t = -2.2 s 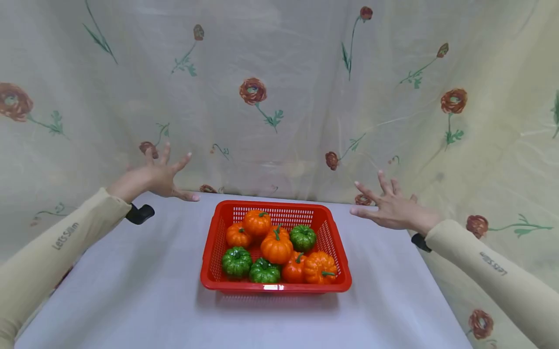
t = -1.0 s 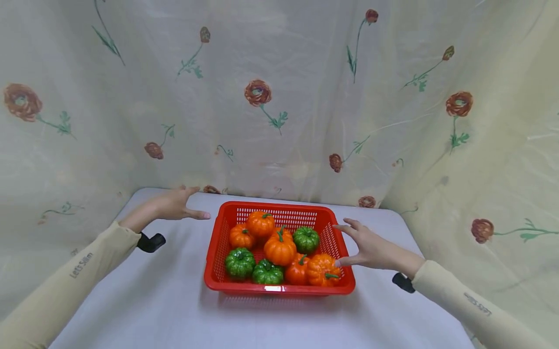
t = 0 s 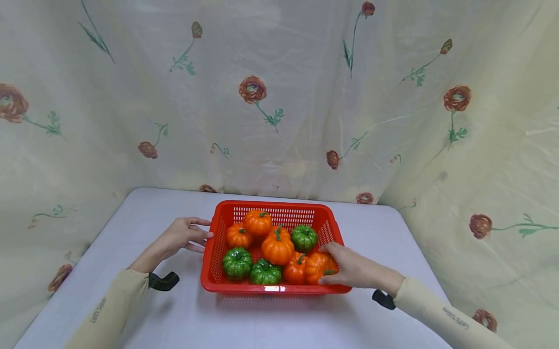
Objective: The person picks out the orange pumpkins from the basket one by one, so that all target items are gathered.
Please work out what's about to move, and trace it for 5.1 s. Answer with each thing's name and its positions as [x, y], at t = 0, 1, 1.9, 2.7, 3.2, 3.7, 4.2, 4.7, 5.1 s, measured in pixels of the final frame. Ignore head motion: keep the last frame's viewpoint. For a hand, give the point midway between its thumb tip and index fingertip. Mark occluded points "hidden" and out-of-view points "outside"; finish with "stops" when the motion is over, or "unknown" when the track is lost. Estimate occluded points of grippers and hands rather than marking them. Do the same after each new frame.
orange pumpkin: [321, 269] [317, 267] [315, 262] [315, 259] [320, 254] [332, 238] [351, 221] [363, 221] [363, 227]
right hand: [322, 260] [319, 258] [317, 253] [319, 250] [324, 244] [336, 229] [354, 213] [366, 213] [365, 219]

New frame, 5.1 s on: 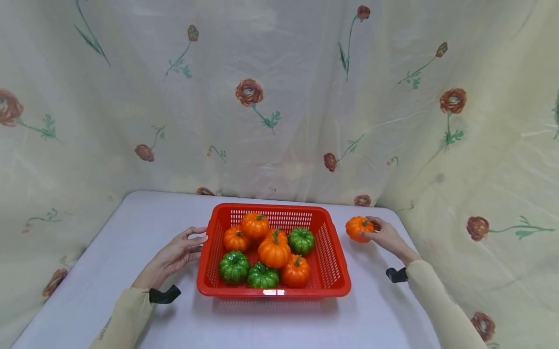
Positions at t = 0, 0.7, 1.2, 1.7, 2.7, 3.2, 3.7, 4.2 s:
right hand: [363, 221] [362, 228] [362, 229] [366, 224] [349, 210] [327, 213] [305, 222] [288, 238]

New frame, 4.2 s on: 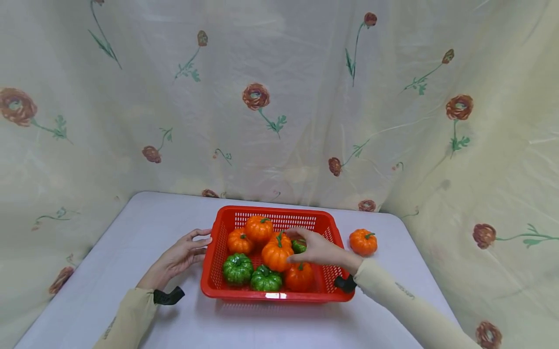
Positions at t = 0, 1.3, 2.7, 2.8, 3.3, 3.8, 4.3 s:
orange pumpkin: [278, 255] [276, 255] [329, 221] [337, 218] [364, 213] [386, 220] [393, 233]
right hand: [291, 241] [285, 247] [337, 216] [344, 214] [368, 210] [390, 216] [395, 227]

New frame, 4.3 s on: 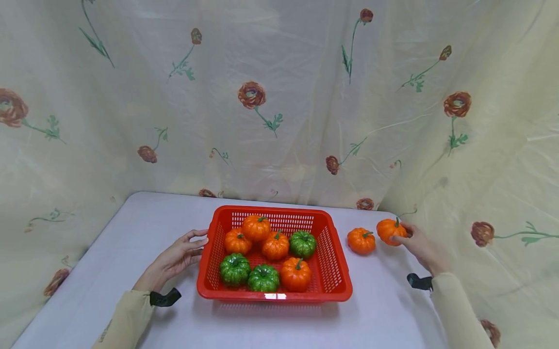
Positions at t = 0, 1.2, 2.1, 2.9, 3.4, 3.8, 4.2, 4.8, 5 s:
orange pumpkin: [391, 232] [389, 243] stops
right hand: [393, 226] [393, 233] [384, 213] [319, 229] [303, 246] [300, 255] [299, 264] stops

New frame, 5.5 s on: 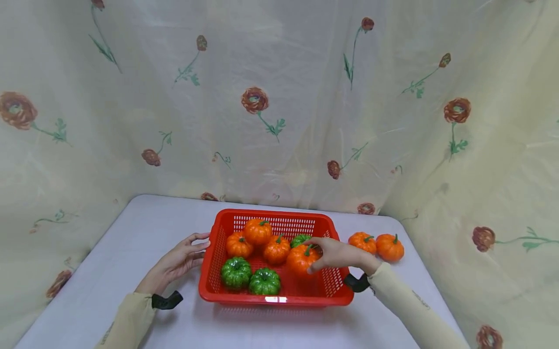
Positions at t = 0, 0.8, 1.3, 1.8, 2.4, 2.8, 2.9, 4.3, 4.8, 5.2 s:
orange pumpkin: [303, 261] [359, 244] [376, 262] [373, 269] stops
right hand: [309, 252] [363, 237] [379, 254] [376, 260] [373, 260] [375, 248] [374, 244] [287, 222] [270, 225] [269, 226]

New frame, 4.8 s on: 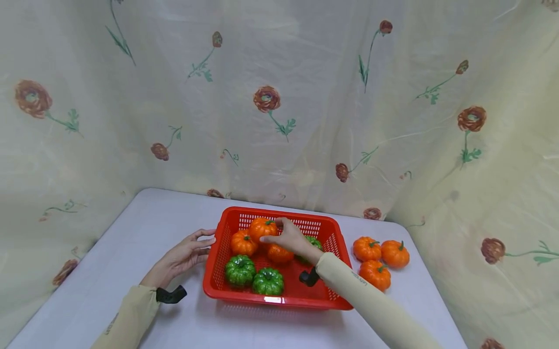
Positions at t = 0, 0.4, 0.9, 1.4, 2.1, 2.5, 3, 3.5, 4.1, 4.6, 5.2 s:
orange pumpkin: [263, 231] [263, 231] [265, 233] [280, 236] [327, 241] [366, 248] [399, 261] [406, 272] [403, 278] stops
right hand: [275, 225] [274, 226] [276, 227] [290, 229] [335, 236] [370, 243] [401, 255] [410, 267] [407, 271] [406, 262] [389, 242]

